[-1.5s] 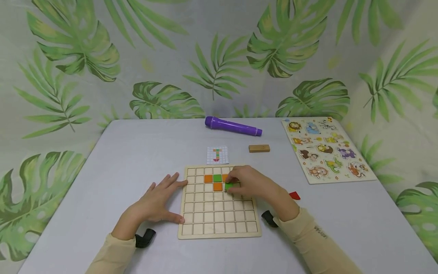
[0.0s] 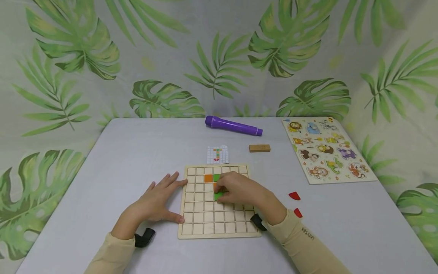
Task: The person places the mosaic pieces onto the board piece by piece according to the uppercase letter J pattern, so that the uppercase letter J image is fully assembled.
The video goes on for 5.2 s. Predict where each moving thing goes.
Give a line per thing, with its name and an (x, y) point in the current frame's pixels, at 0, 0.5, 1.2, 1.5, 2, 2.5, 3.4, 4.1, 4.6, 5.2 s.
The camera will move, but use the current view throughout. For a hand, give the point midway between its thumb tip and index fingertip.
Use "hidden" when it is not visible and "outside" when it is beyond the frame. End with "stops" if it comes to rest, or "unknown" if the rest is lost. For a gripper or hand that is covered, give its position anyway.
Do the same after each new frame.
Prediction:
orange square tile: hidden hidden hidden hidden (279, 221) (279, 221) (278, 219) (273, 213) (260, 207) (240, 201)
right hand: (219, 198) (219, 197) (219, 198) (227, 191) (256, 188) (275, 215) (279, 222) (273, 215) (262, 208) (242, 202)

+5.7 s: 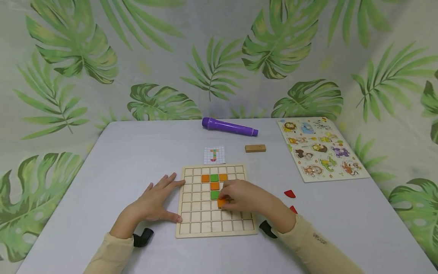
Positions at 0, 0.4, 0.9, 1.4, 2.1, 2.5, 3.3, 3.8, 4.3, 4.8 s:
right hand: (224, 203) (220, 205) (218, 205) (217, 205) (219, 208) (237, 200) (282, 194) (287, 196) (282, 195) (283, 195)

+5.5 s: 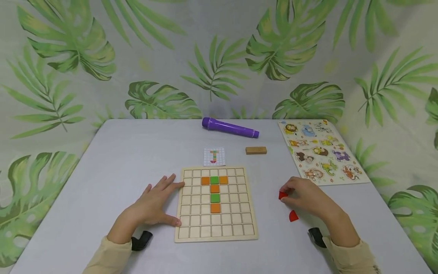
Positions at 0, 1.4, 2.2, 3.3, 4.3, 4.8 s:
red quarter-circle tile: (283, 195) (247, 201) (226, 216) (216, 219) stops
right hand: (282, 198) (248, 204) (227, 216) (218, 220) (226, 214) (272, 206)

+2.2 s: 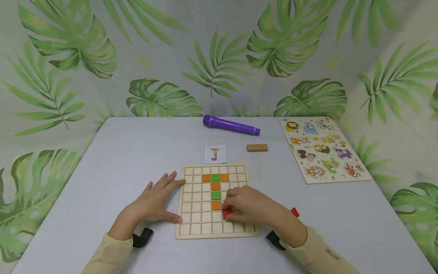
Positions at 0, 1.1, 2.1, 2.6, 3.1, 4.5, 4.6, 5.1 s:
red quarter-circle tile: (227, 213) (217, 217) stops
red quarter-circle tile: (295, 212) (295, 212) (295, 212) (295, 212) (294, 213) (287, 205) (286, 204) (265, 198)
right hand: (228, 213) (219, 217) (226, 211) (272, 204) (291, 211) (289, 208) (289, 207) (268, 199)

